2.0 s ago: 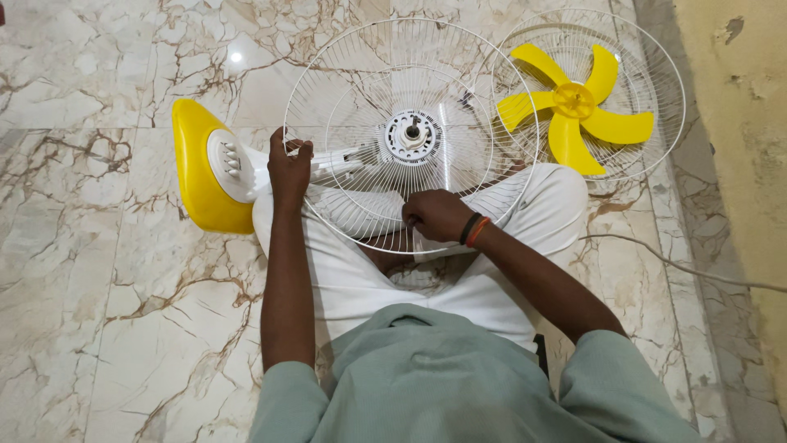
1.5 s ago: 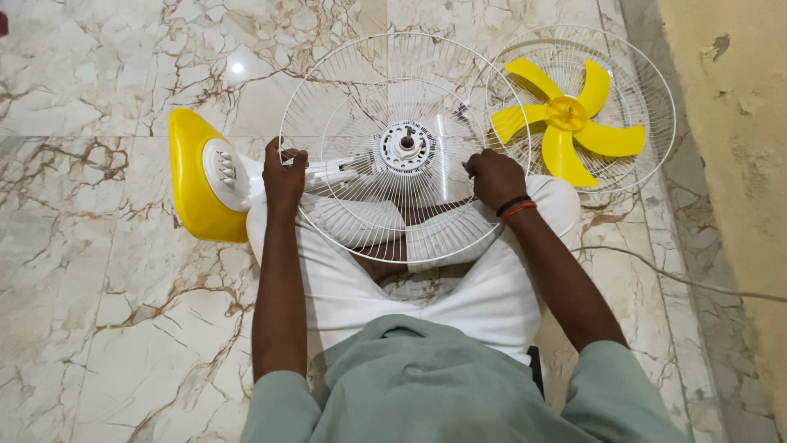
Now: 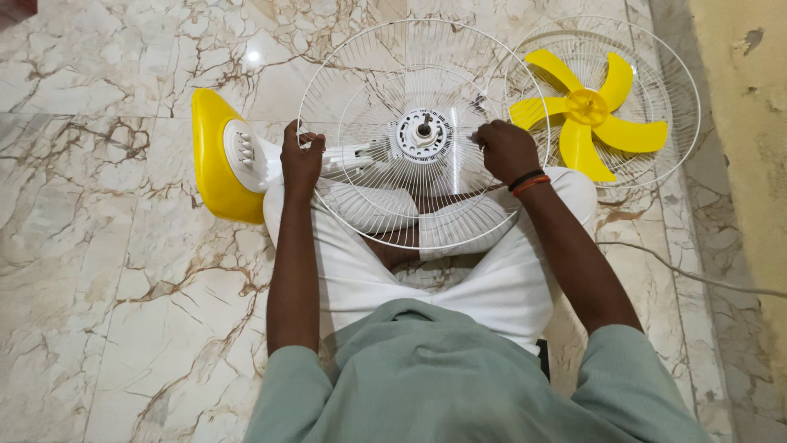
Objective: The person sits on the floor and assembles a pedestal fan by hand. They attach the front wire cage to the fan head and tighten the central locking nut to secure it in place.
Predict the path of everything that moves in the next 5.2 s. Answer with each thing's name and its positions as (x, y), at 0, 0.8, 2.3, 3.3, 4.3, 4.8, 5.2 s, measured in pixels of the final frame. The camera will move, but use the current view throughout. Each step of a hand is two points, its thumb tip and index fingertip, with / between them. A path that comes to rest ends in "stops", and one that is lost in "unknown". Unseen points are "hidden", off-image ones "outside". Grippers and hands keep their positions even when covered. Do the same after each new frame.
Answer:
small grey cleaning rag: (473, 138) (469, 139) (467, 140) (462, 144) (451, 154) (395, 153) (411, 153)
right hand: (483, 141)/(479, 142) (478, 138)/(475, 138) (474, 148)/(470, 144) (468, 147)/(467, 143) (458, 168)/(457, 167) (404, 160)/(399, 159) (389, 204)/(389, 203)

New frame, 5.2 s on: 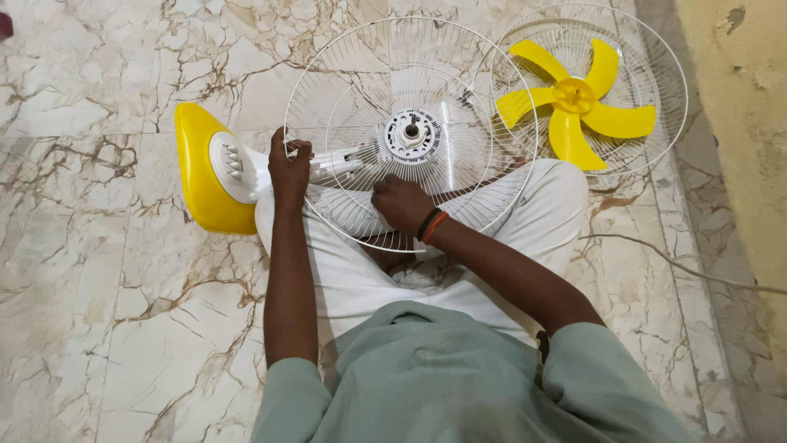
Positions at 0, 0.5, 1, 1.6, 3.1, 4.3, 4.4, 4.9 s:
small grey cleaning rag: (401, 155) (420, 154) (415, 164) (409, 176) (408, 142) (375, 181) (376, 177) (384, 156)
right hand: (383, 207)/(383, 207) (428, 161)/(423, 160) (445, 194)/(441, 194) (421, 188)/(414, 185) (406, 157)/(401, 157) (388, 188)/(380, 189) (393, 202)/(387, 203) (395, 160)/(387, 162)

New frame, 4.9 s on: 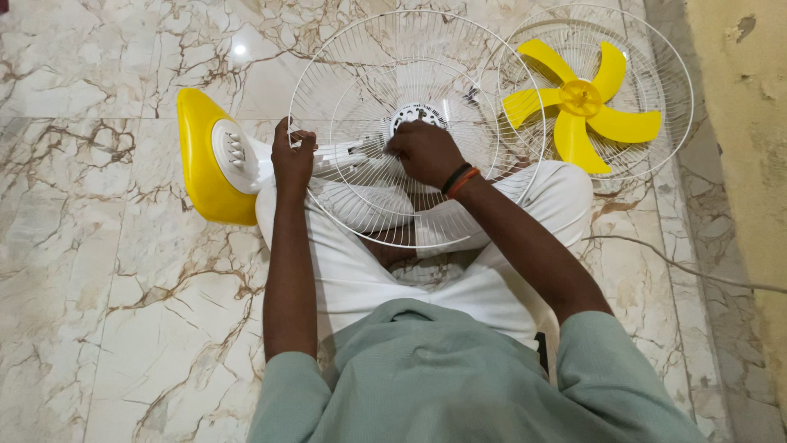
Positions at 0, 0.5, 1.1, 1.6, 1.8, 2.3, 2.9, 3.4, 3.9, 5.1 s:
small grey cleaning rag: (389, 148) (425, 142) (466, 135) (450, 144) (453, 144) (441, 149) (437, 151) (450, 150) (461, 140) (447, 150)
right hand: (399, 152)/(391, 154) (400, 199)/(395, 197) (471, 137)/(466, 133) (458, 149)/(455, 147) (459, 149)/(457, 151) (445, 159)/(442, 155) (442, 164)/(438, 162) (454, 156)/(451, 153) (464, 140)/(462, 140) (451, 155)/(449, 152)

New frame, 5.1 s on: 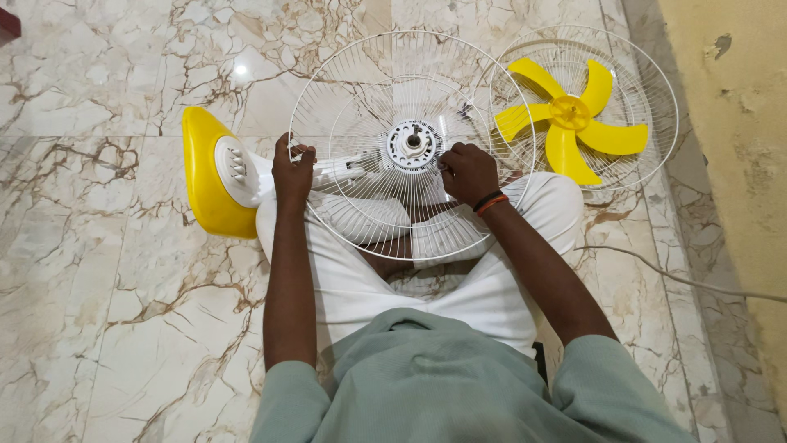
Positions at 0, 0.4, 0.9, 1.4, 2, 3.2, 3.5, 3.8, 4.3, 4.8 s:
small grey cleaning rag: (441, 164) (450, 153) (442, 157) (440, 159) (434, 173) (449, 172) (456, 156) (447, 165) (433, 180) (442, 181)
left hand: (311, 150)/(293, 134) (311, 151)/(292, 133) (311, 150)/(292, 133) (311, 149)/(292, 133) (311, 150)/(291, 133) outside outside (448, 177)/(447, 171) (306, 149)/(292, 140) (304, 151)/(291, 138)
right hand: (445, 168)/(443, 166) (455, 155)/(452, 152) (448, 162)/(445, 158) (448, 165)/(443, 161) (441, 185)/(437, 180) (453, 174)/(448, 173) (462, 156)/(458, 152) (440, 173)/(445, 171) (441, 183)/(435, 181) (447, 184)/(449, 182)

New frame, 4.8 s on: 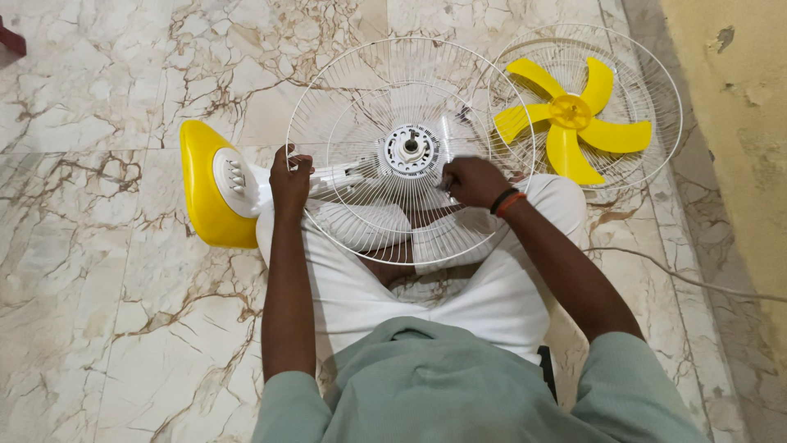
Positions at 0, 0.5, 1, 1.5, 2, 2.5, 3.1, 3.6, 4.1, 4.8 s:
small grey cleaning rag: (445, 182) (448, 166) (450, 150) (453, 134) (440, 170) hidden hidden hidden hidden (451, 203)
right hand: (451, 186)/(452, 184) (456, 214)/(456, 211) (467, 184)/(470, 180) (461, 134)/(458, 134) (447, 172)/(443, 173) (461, 190)/(461, 190) (453, 154)/(449, 154) (457, 158)/(456, 160) (458, 210)/(458, 210) (459, 204)/(454, 199)

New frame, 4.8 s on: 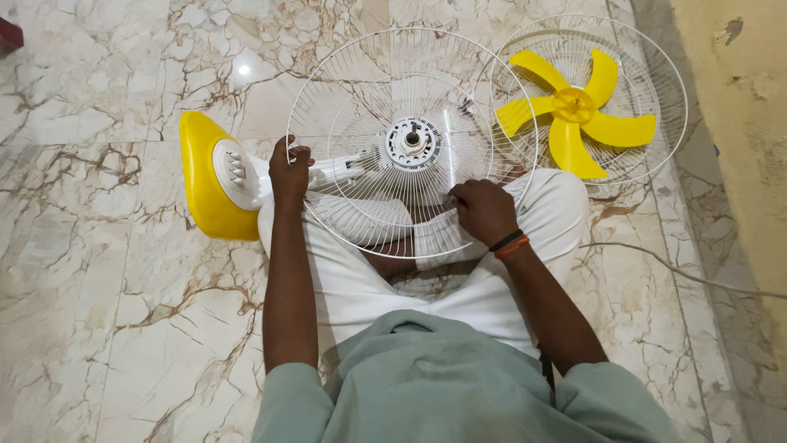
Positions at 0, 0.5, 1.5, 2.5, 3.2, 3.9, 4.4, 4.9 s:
small grey cleaning rag: (450, 199) (450, 204) (464, 173) (438, 167) (442, 167) (447, 167) (449, 168) (451, 183)
right hand: (458, 201)/(453, 196) (459, 204)/(454, 200) (471, 179)/(465, 178) (441, 169)/(440, 170) (435, 206)/(438, 204) (454, 170)/(453, 165) (455, 170)/(451, 169) (465, 195)/(466, 193)

